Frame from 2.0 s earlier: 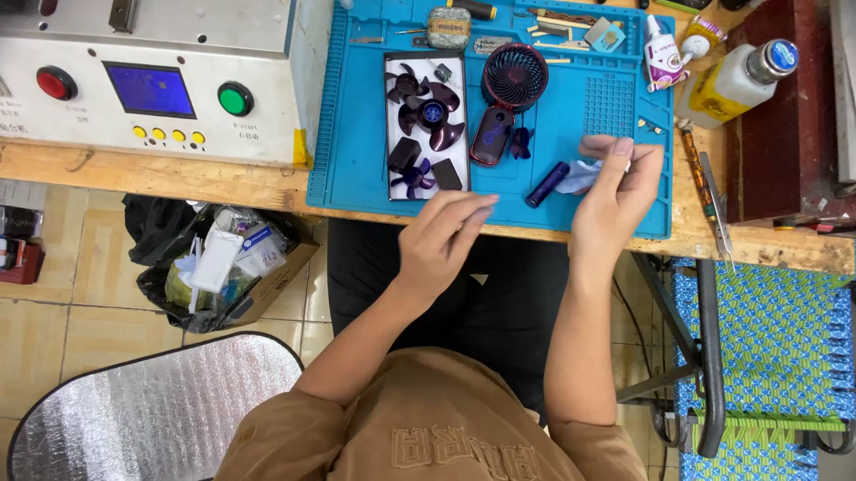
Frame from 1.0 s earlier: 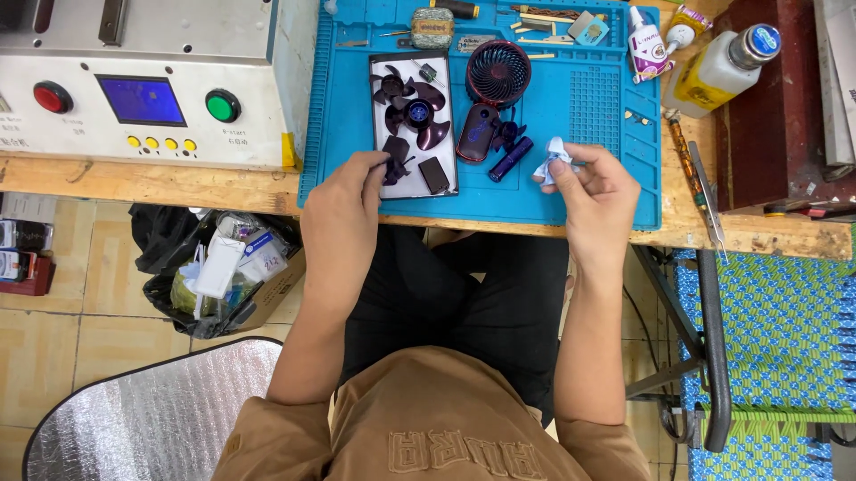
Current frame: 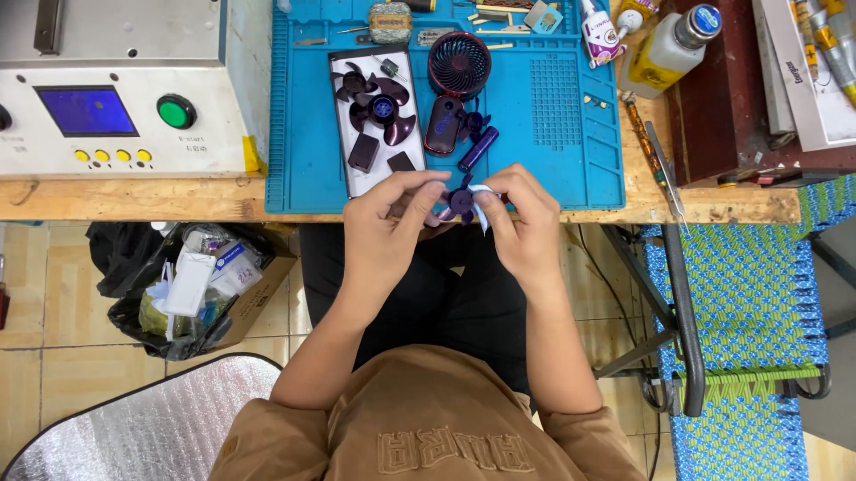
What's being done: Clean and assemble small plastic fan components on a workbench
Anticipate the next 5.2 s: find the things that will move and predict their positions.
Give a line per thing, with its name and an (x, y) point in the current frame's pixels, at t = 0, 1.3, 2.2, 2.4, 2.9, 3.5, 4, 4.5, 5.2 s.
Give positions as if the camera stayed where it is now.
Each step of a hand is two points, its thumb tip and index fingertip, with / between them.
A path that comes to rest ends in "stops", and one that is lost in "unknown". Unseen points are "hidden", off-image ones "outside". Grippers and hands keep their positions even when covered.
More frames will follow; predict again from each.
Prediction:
small purple fan blade: (461, 202) (458, 183) (460, 182) (459, 187) (447, 188) (452, 190) (450, 193) (470, 181) (474, 163)
light blue cleaning cloth: (480, 203) (507, 171) (472, 204) (475, 204) (492, 193) (488, 175) (473, 195) (496, 172) (543, 144)
left hand: (440, 184)/(447, 175) (459, 199)/(446, 155) (461, 199)/(450, 155) (462, 204)/(446, 162) (447, 203)/(426, 166) (455, 204)/(434, 165) (453, 207)/(436, 167) (472, 195)/(452, 159) (476, 179)/(459, 140)
right hand: (476, 187)/(473, 192) (503, 169)/(513, 170) (474, 186)/(467, 184) (477, 188)/(469, 189) (509, 173)/(491, 172) (509, 157)/(491, 155) (468, 187)/(468, 181) (505, 165)/(500, 164) (569, 133)/(537, 150)

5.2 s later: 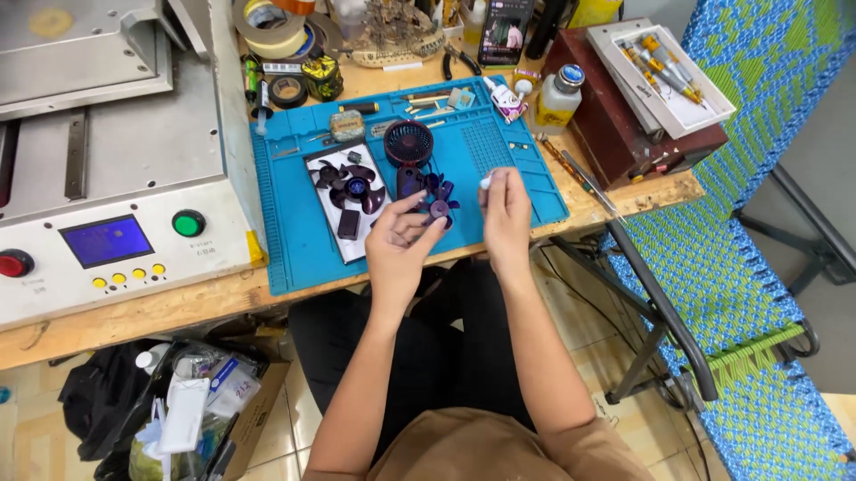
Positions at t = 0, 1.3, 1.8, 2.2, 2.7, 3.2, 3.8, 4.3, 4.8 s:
small purple fan blade: (439, 208) (421, 162) (419, 179) (412, 167) (405, 153) (405, 149) (407, 156) (415, 160) (414, 150)
light blue cleaning cloth: (487, 182) (440, 150) (435, 167) (492, 158) (561, 147) (703, 29) (606, 190) (675, 159) (664, 43)
orange and black precision screwdriver: (564, 163) (564, 163) (564, 163) (544, 140) (548, 144) (653, 68) (643, 71) hidden hidden
long metal tweezers: (590, 183) (590, 183) (590, 183) (590, 183) (590, 183) (590, 183) (583, 171) (619, 125) (646, 67)
left hand: (444, 221)/(422, 195) (416, 169)/(425, 132) (413, 191)/(418, 154) (407, 176)/(408, 139) (400, 162)/(400, 126) (403, 157)/(406, 123) (402, 164)/(401, 127) (412, 169)/(409, 132) (411, 160)/(412, 125)
right hand: (503, 170)/(484, 188) (453, 141)/(445, 136) (428, 166)/(426, 162) (566, 126)/(560, 138) (569, 158)/(574, 150) (672, 55)/(696, 19) (601, 197)/(616, 193) (640, 156)/(661, 149) (665, 37)/(655, 50)

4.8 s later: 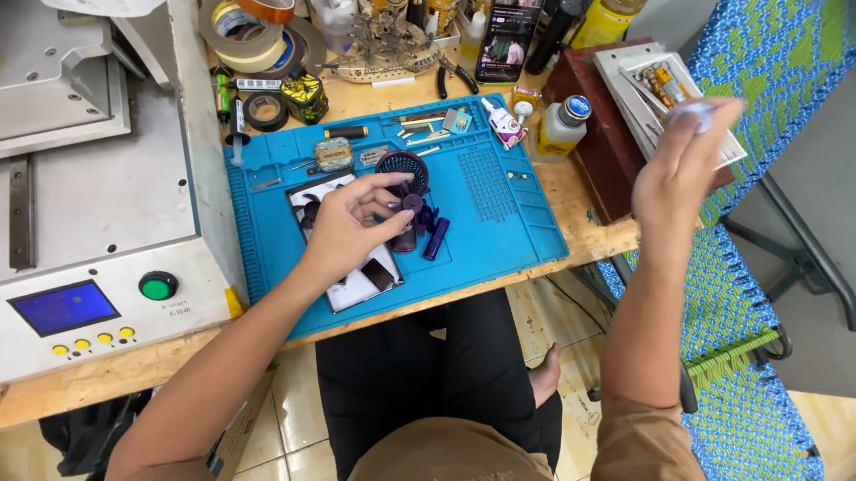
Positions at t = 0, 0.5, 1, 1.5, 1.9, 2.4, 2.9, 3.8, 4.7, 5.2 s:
small purple fan blade: (412, 204) (386, 178) (387, 183) (369, 179) (381, 148) (390, 169) stops
light blue cleaning cloth: (693, 115) (394, 157) (386, 164) (427, 129) (419, 125) (406, 151) stops
left hand: (409, 216)/(410, 176) (383, 192)/(372, 152) (382, 197)/(371, 156) (370, 190)/(358, 153) (382, 166)/(367, 122) (384, 187)/(374, 147) (389, 187)/(379, 145) stops
right hand: (698, 115)/(681, 115) (397, 154)/(395, 142) (390, 163)/(386, 169) (430, 116)/(422, 122) (426, 118)/(413, 110) (401, 149)/(394, 141) (408, 146)/(402, 151) (402, 154)/(394, 147) (406, 148)/(404, 120) (406, 151)/(400, 150)

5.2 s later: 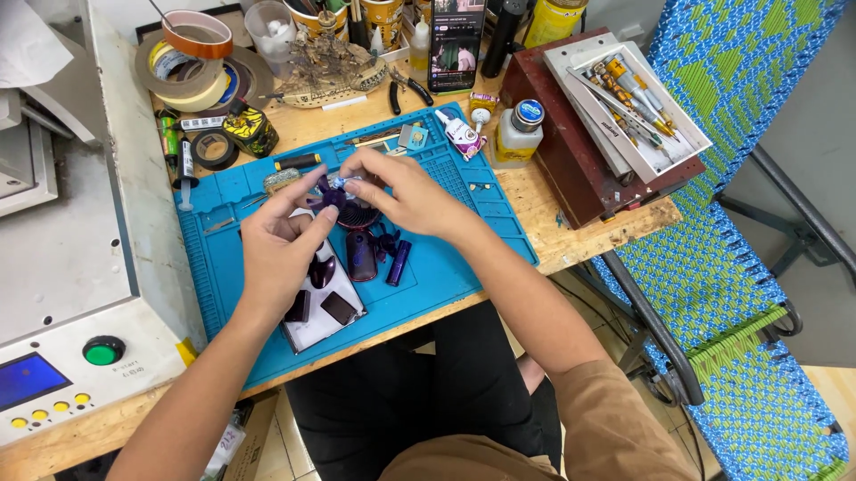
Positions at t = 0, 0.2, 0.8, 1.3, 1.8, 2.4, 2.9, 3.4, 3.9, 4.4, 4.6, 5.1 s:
light blue cleaning cloth: (344, 182) (345, 182) (344, 180) (355, 168) (344, 183) (357, 190) (348, 186) (357, 171) (364, 163) (344, 195) (340, 194) (352, 210)
left hand: (333, 214)/(317, 169) (331, 213)/(318, 168) (330, 207)/(315, 171) (324, 206)/(316, 171) (344, 212)/(336, 195) (335, 213)/(334, 200) (332, 209)/(327, 192) (336, 208)/(328, 188) (342, 216)/(336, 194) (335, 212)/(311, 186) stops
right hand: (347, 179)/(341, 179) (349, 185)/(348, 186) (344, 185)/(340, 180) (356, 171)/(353, 165) (344, 182)/(336, 179) (353, 191)/(351, 185) (346, 190)/(340, 178) (354, 174)/(348, 170) (362, 168)/(355, 163) (348, 179)/(332, 180) (348, 176)/(329, 177) (353, 206)/(346, 202)

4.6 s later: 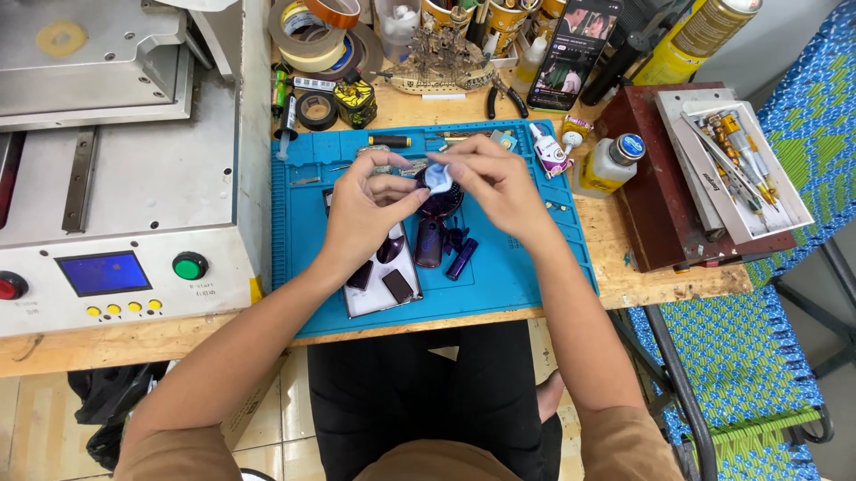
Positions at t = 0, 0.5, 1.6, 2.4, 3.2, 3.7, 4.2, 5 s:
light blue cleaning cloth: (437, 176) (438, 195) (445, 182) (468, 153) (440, 188) (434, 187) (439, 169) (456, 161)
left hand: (427, 194)/(410, 165) (426, 189)/(411, 164) (430, 190)/(427, 176) (426, 188)/(423, 170) (431, 197)/(428, 178) stops
right hand: (450, 161)/(432, 158) (441, 191)/(435, 186) (450, 167)/(454, 176) (479, 143)/(474, 157) (444, 179)/(442, 183) (440, 175)/(437, 183) (451, 164)/(451, 173) (463, 157)/(460, 164)

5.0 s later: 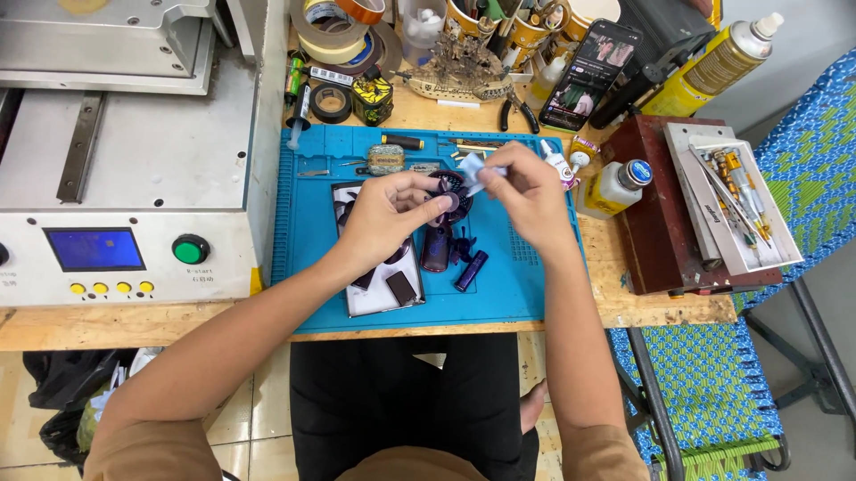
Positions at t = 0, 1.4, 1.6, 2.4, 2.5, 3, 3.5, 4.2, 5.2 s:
light blue cleaning cloth: (475, 171) (461, 189) (457, 191) (471, 187) (471, 188) (472, 195) (473, 192) (480, 189) (460, 193)
right hand: (482, 168)/(479, 174) (463, 195)/(461, 190) (464, 196)/(459, 194) (468, 191)/(463, 186) (468, 195)/(465, 180) (463, 196)/(459, 190) (466, 194)/(460, 189) (472, 192)/(467, 188) (461, 195)/(456, 189)

